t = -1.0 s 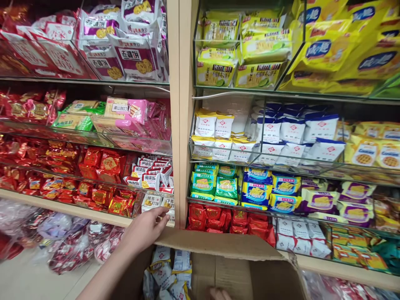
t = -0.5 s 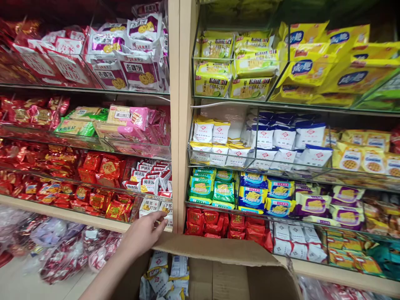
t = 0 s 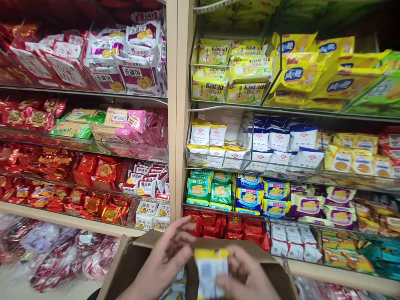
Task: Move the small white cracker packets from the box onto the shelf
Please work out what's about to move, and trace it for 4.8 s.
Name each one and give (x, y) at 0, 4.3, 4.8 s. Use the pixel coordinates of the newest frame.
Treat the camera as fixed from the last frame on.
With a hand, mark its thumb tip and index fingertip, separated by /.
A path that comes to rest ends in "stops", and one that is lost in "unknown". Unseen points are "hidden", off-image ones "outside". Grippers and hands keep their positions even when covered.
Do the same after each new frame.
white cracker packet with yellow edges: hidden (213, 279) (222, 245)
left hand: (188, 248)/(189, 222) (211, 254)/(207, 275) (217, 256)/(223, 257)
right hand: (219, 269)/(218, 255) (207, 280)/(208, 264) (228, 230)/(224, 233)

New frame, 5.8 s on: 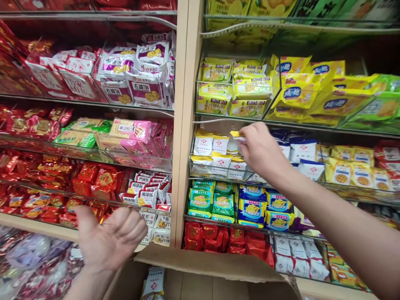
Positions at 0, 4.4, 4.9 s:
white cracker packet with yellow edges: hidden (244, 227) (233, 142)
left hand: (83, 204)/(108, 228) (97, 207)/(149, 189) (123, 212)/(154, 199)
right hand: (241, 142)/(238, 134) (248, 224)/(245, 211) (239, 138)/(235, 140)

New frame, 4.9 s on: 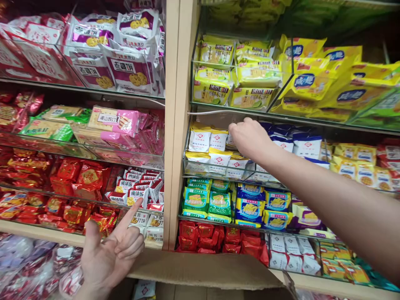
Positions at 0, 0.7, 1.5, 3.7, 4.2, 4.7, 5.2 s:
left hand: (103, 221)/(144, 203) (101, 203)/(141, 183) (58, 208)/(121, 170) (108, 195)/(152, 179) (108, 195)/(151, 180) (106, 197)/(151, 177) (111, 194)/(152, 177)
right hand: (239, 134)/(234, 136) (235, 138)/(231, 138) (230, 130)/(224, 128) (263, 210)/(255, 237) (292, 207)/(250, 191) outside/(340, 200) (387, 229)/(329, 201)

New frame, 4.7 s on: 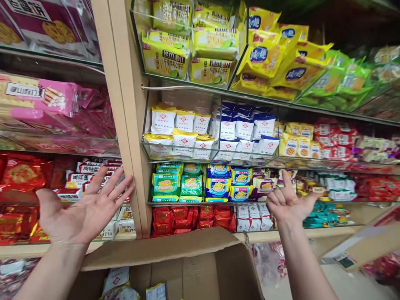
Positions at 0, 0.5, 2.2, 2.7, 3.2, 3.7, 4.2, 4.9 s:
white cracker packet with yellow edges: hidden hidden hidden hidden hidden (187, 268) (186, 255) hidden
left hand: (31, 199)/(105, 170) (38, 195)/(106, 170) unknown
right hand: (323, 193)/(284, 173) (311, 191)/(277, 175) unknown

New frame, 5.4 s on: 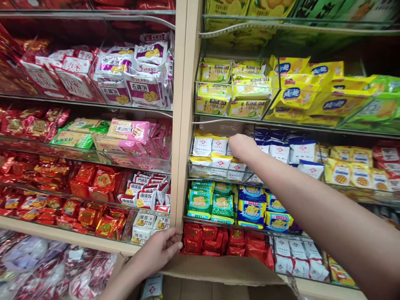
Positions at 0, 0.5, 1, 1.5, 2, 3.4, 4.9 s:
white cracker packet with yellow edges: hidden hidden hidden hidden outside (213, 253) (221, 146)
left hand: (183, 243)/(184, 239) (179, 244)/(182, 243) (186, 245)/(186, 242) (180, 247)/(181, 244) (185, 244)/(189, 233) (206, 262)/(205, 229) (176, 247)/(180, 241)
right hand: (236, 146)/(231, 148) (234, 148)/(233, 147) (346, 205)/(382, 176) unknown

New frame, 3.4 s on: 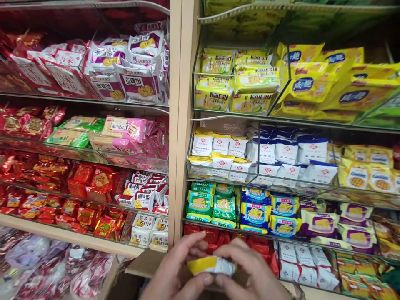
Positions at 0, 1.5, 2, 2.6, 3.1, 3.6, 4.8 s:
white cracker packet with yellow edges: (211, 267) (222, 145) stops
white cracker packet with yellow edges: hidden hidden hidden (214, 263) (223, 258) (215, 258) (238, 146)
left hand: (204, 274)/(203, 235) (173, 253)/(177, 246) (172, 253)/(176, 246) (210, 275)/(209, 247) (211, 248)/(219, 239) (206, 248)/(210, 225) (182, 259)/(188, 247)
right hand: (224, 281)/(215, 266) (209, 222)/(205, 226) unknown

